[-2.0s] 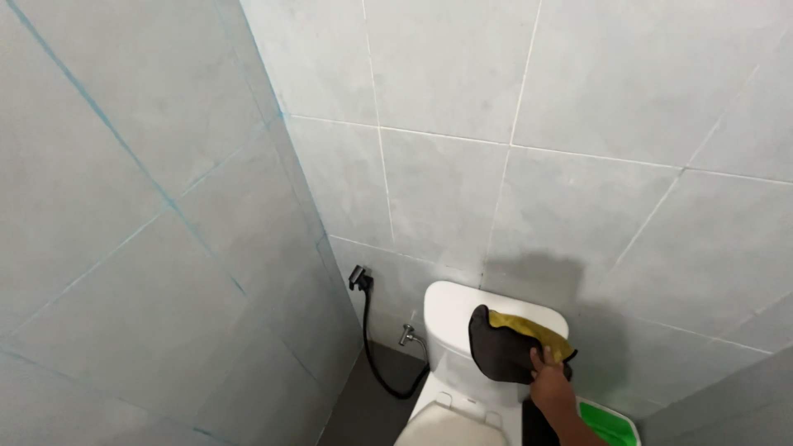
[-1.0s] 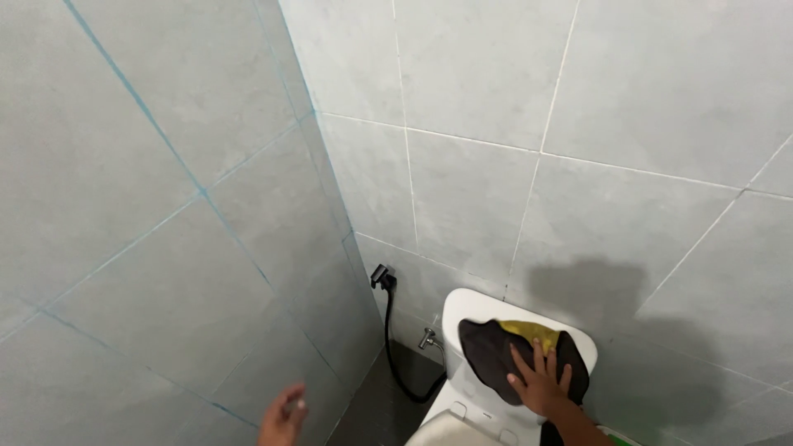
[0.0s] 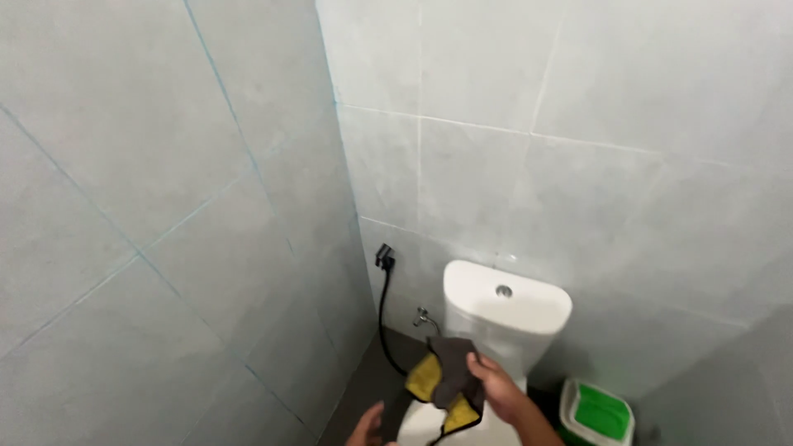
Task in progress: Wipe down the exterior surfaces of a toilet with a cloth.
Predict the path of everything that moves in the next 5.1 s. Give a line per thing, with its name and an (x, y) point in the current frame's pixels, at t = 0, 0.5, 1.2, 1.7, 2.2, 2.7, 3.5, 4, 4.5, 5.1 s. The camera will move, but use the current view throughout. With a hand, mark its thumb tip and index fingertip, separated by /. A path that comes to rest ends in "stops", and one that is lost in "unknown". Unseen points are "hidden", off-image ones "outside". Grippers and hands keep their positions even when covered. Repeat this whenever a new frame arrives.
dark gray and yellow cloth: (444, 384) outside outside outside outside outside outside outside outside outside
left hand: (393, 434)/(379, 400) outside outside outside outside outside outside outside outside outside
right hand: (470, 355)/(456, 356) (439, 445)/(445, 423) outside outside outside outside outside outside outside outside

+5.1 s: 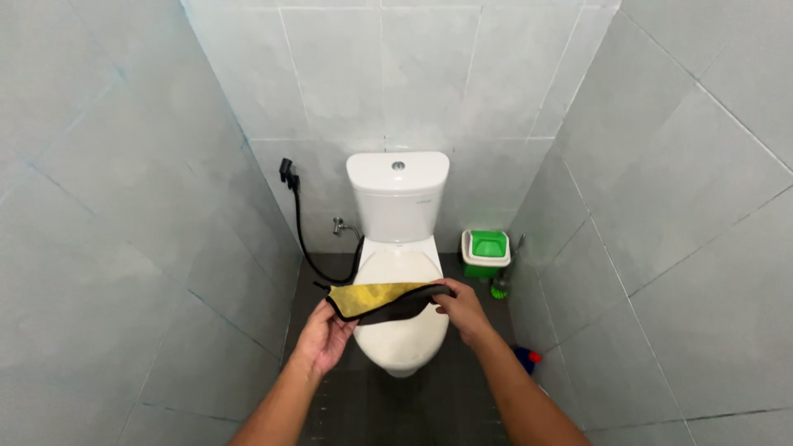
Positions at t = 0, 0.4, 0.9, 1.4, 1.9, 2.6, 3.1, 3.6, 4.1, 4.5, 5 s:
dark gray and yellow cloth: (385, 301) (381, 303) (383, 300) (388, 333) (417, 389) (413, 396) (395, 432) (403, 306) (403, 306) (403, 306) (396, 294)
left hand: (336, 301)/(343, 294) (337, 299)/(343, 297) (325, 309)/(331, 304) (302, 341)/(322, 336) (348, 434)/(354, 435) (317, 441)/(307, 436) outside (354, 347)/(359, 341) (330, 408)/(335, 404) (327, 328)/(329, 322) (379, 306)/(381, 301)
right hand: (435, 296)/(430, 287) (443, 301)/(434, 294) (444, 325)/(437, 315) (446, 360)/(434, 350) (427, 411)/(417, 387) (457, 433)/(449, 416) (440, 411)/(440, 409) (426, 336)/(431, 322) (416, 369)/(415, 371) (395, 311)/(397, 304) (387, 292)/(391, 287)

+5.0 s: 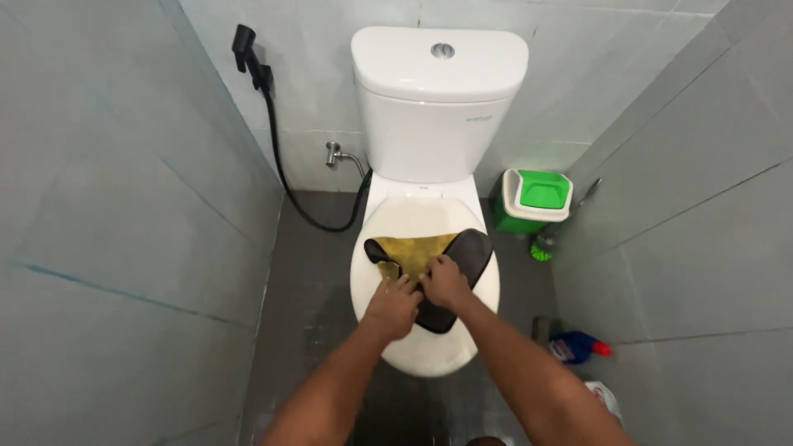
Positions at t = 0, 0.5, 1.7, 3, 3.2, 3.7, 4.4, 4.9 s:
dark gray and yellow cloth: (430, 270) (430, 259) (437, 256) (432, 262) (434, 260) (426, 234) (422, 218) (459, 235)
left hand: (413, 305)/(416, 295) (402, 277)/(399, 269) (395, 271)/(386, 258) (392, 277)/(384, 266) (389, 278)/(384, 268) (389, 279)/(383, 267) (392, 281)/(386, 276) (395, 284)/(388, 277)
right hand: (422, 275)/(427, 266) (449, 246)/(454, 247) (422, 263)/(435, 238) (421, 268)/(435, 243) (420, 262)/(434, 237) (416, 235)/(429, 213) (414, 214)/(428, 199) (465, 244)/(491, 231)

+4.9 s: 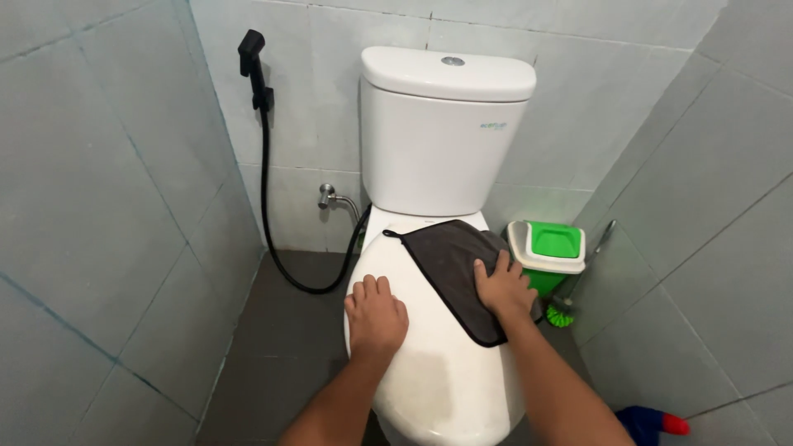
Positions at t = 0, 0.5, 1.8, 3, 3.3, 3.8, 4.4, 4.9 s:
dark gray and yellow cloth: (463, 271) (469, 298) (457, 309) (475, 289) (476, 288) (475, 290) (474, 301) (460, 290)
left hand: (396, 298)/(386, 290) (417, 309)/(419, 275) (407, 299)/(400, 276) (370, 289)/(374, 264) (353, 279)/(351, 267) (359, 275)/(355, 266) (374, 286)/(370, 267) (371, 284)/(368, 266)
right hand: (477, 262)/(505, 250) (465, 297)/(494, 278) (448, 317)/(451, 291) (479, 291)/(505, 269) (480, 291)/(505, 268) (479, 294)/(505, 272) (474, 319)/(501, 290) (436, 305)/(460, 263)

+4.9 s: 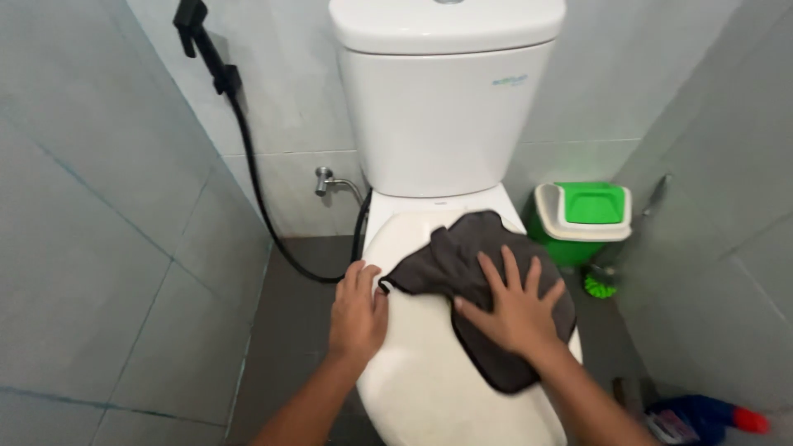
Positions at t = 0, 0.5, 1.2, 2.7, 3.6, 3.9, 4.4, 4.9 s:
dark gray and yellow cloth: (483, 289) (414, 241) (485, 219) (482, 322) (481, 328) (530, 320) (536, 317) (547, 303)
left hand: (380, 290)/(375, 269) (380, 284)/(360, 267) (385, 283)/(366, 263) (429, 329)/(408, 341) (419, 320)/(404, 330) (419, 317)/(406, 328) (417, 318)/(404, 319) (403, 313)/(392, 288)
right hand: (455, 309)/(482, 256) (382, 240)/(386, 219) (483, 212)/(491, 197) (460, 350)/(478, 339) (467, 327)/(492, 308) (525, 331)/(566, 298) (531, 323)/(575, 293) (559, 303)/(575, 286)

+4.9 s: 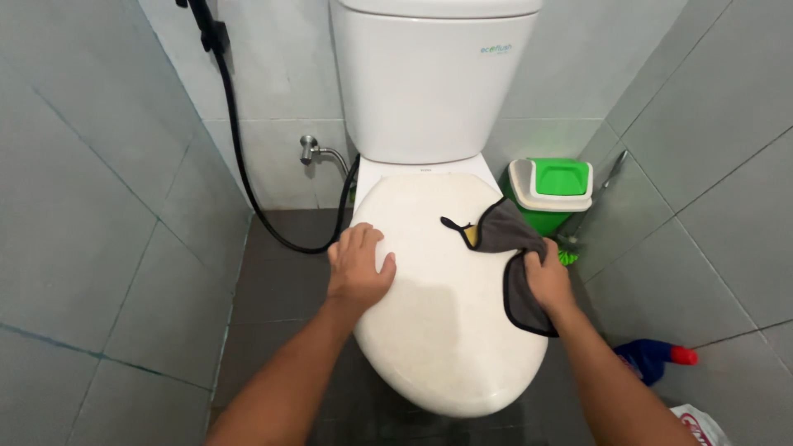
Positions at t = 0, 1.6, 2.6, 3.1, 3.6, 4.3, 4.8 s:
dark gray and yellow cloth: (518, 254) hidden (524, 70) hidden outside outside outside

